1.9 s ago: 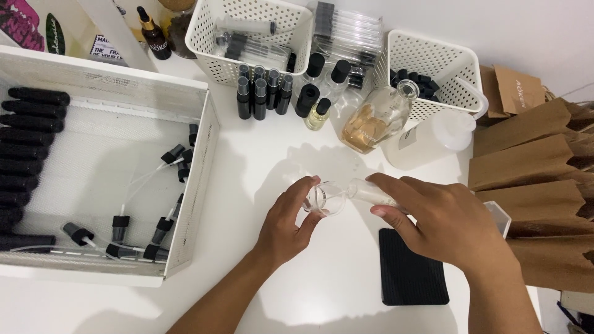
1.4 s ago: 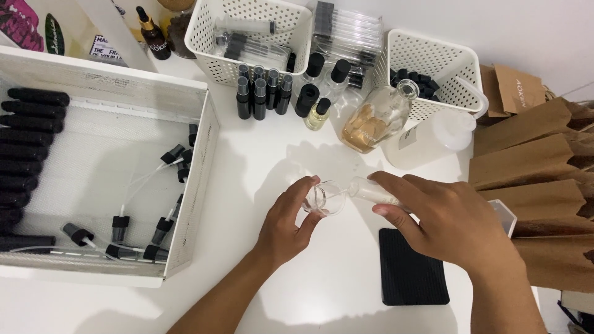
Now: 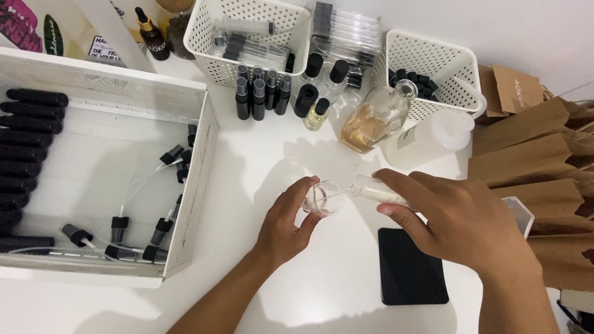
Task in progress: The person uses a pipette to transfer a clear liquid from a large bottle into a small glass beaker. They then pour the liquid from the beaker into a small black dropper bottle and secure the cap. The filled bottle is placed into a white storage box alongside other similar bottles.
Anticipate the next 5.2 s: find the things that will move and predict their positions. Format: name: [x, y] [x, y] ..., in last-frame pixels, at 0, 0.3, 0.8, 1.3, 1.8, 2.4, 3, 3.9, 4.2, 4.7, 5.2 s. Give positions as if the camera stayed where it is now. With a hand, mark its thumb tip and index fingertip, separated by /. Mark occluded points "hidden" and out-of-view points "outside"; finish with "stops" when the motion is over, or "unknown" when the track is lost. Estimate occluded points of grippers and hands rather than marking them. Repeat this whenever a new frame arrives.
translucent plastic graduated cylinder: [394, 195] [397, 195] [399, 194] [391, 198] [361, 198] [360, 200] [369, 165] [350, 153] stops
small glass beaker: [323, 198] [323, 198] [323, 198] [323, 198] [322, 199] [320, 199] [311, 194] [328, 214] [345, 224] [360, 212] [354, 210]
left hand: [318, 211]/[313, 182] [318, 211]/[314, 182] [318, 211]/[313, 181] [319, 211]/[314, 182] [318, 212]/[314, 182] [318, 211]/[314, 182] [320, 211]/[303, 177] [333, 229]/[322, 189] [334, 230]/[337, 202] [281, 203]/[294, 185] [67, 168]/[34, 142]
right hand: [388, 208]/[384, 178] [389, 208]/[385, 178] [391, 208]/[387, 177] [382, 212]/[379, 181] [361, 215]/[360, 188] [366, 216]/[364, 191] [377, 172]/[385, 148] [333, 241]/[352, 199] [326, 234]/[346, 198] [343, 220]/[365, 191] [338, 220]/[353, 191]

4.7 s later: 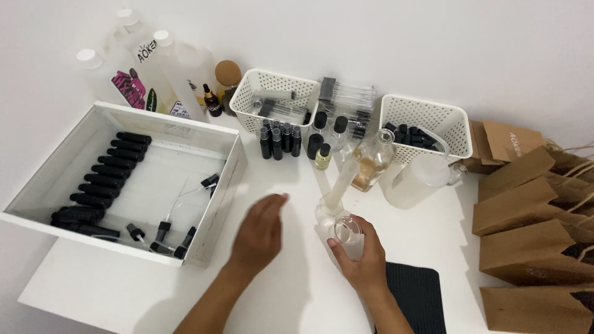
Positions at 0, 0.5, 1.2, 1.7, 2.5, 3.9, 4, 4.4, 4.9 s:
small glass beaker: [348, 237] [344, 235] [341, 233] [340, 234] [336, 245] stops
small black bottle: [98, 190] hidden hidden [111, 171] hidden hidden hidden [268, 239] [269, 233]
left hand: [275, 215]/[284, 199] [140, 185]/[124, 167] [112, 192]/[114, 189] [117, 165]/[114, 156] [188, 187]/[190, 172] [223, 255]/[237, 245] [221, 259]/[235, 246] [265, 253]/[268, 236] [262, 249]/[264, 230]
right hand: [333, 242]/[353, 218] [329, 242]/[345, 219] [326, 240]/[344, 217] [326, 240]/[342, 217] [325, 257]/[337, 233] stops

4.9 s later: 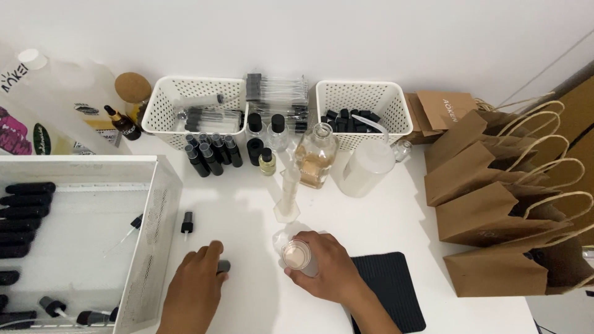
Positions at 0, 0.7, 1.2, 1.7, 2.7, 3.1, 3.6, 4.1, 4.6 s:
small glass beaker: [298, 256] [300, 254] [322, 235] [319, 214] [307, 214] [301, 215] [295, 214] [304, 211] [300, 211]
small black bottle: [222, 266] [237, 230] [252, 215] [256, 217] [263, 230] [261, 229] [261, 230] [260, 229] [249, 218]
left hand: [222, 279]/[219, 259] [251, 238]/[226, 212] [253, 229]/[258, 201] [256, 229]/[258, 206] [264, 243]/[265, 218] [261, 243]/[263, 216] [262, 242]/[264, 217] [260, 242]/[264, 217] [247, 231]/[250, 205]
right hand: [289, 272]/[296, 242] [290, 270]/[298, 240] [311, 254]/[318, 215] [315, 242]/[325, 193] [309, 243]/[305, 190] [304, 244]/[300, 196] [297, 242]/[290, 197] [308, 240]/[308, 189] [299, 237]/[302, 185]

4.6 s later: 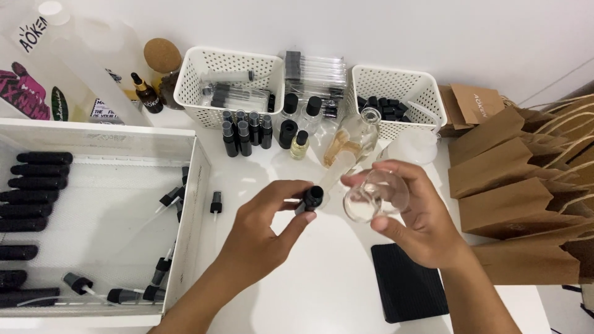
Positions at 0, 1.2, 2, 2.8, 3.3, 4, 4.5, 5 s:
small black bottle: [310, 200] [314, 205] [321, 211] [323, 213] stops
left hand: [309, 214]/[310, 188] [314, 220]/[316, 193] [322, 224]/[323, 198] [323, 226]/[326, 200] stops
right hand: [375, 222]/[377, 169] [369, 228]/[383, 175] [369, 220]/[363, 172] [368, 223]/[360, 178] [369, 222]/[360, 176] [369, 223]/[358, 177] stops

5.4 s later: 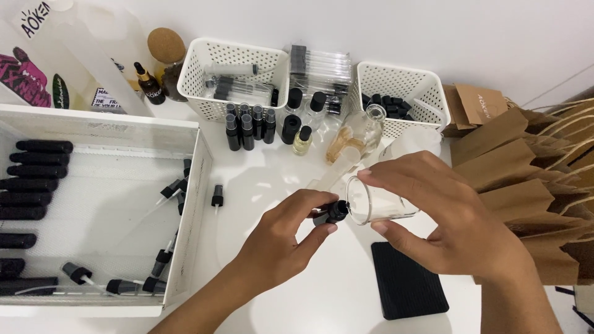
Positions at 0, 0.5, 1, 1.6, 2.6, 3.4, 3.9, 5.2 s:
small glass beaker: [381, 199] [381, 200] [378, 201] [376, 200] [367, 203] [348, 207] [360, 194] [371, 239]
small black bottle: [330, 212] [330, 213] [330, 214] [330, 214] [328, 212] [310, 215] [321, 208] [289, 210]
left hand: [330, 226]/[335, 200] [331, 227]/[335, 201] [330, 226]/[335, 201] [329, 227]/[334, 201] [322, 222]/[331, 200] [316, 221]/[324, 206] [316, 219]/[325, 194] [292, 222]/[292, 201]
right hand: [376, 224]/[364, 178] [373, 224]/[362, 179] [375, 228]/[360, 179] [373, 227]/[355, 178] [372, 221]/[333, 193] [397, 214]/[323, 212] [369, 218]/[333, 175] [363, 254]/[373, 224]

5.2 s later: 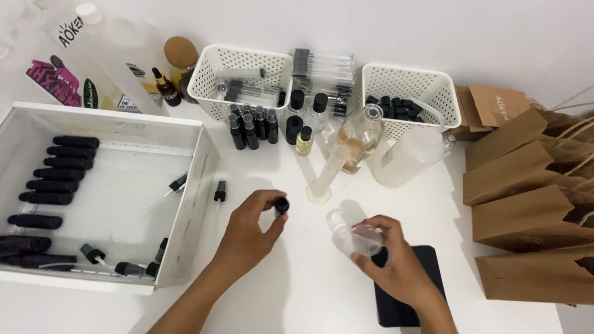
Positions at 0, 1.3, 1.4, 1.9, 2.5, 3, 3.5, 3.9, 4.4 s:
small glass beaker: [363, 239] [393, 252] stops
small black bottle: [280, 206] [272, 215] [272, 215] [272, 215] [269, 212] [287, 209] [288, 208] [280, 211] [279, 229]
black spray cap with dip tube: [220, 192] [225, 193] [230, 193] [336, 285] [362, 207] [329, 200] [312, 203] [299, 207] [299, 222]
left hand: [283, 218]/[284, 197] [211, 229]/[227, 191] [213, 219]/[224, 197] [291, 289]/[299, 286] [273, 219]/[272, 204] [291, 218]/[290, 196] [284, 215]/[292, 195] [277, 218]/[286, 201] [285, 231]/[288, 217]
right hand: [355, 255]/[368, 225] [407, 259]/[425, 234] [412, 259]/[428, 239] [318, 296]/[324, 272] [348, 215]/[358, 195] [322, 210]/[320, 190] [305, 212]/[300, 194] [291, 217]/[290, 204] [279, 218]/[311, 234]

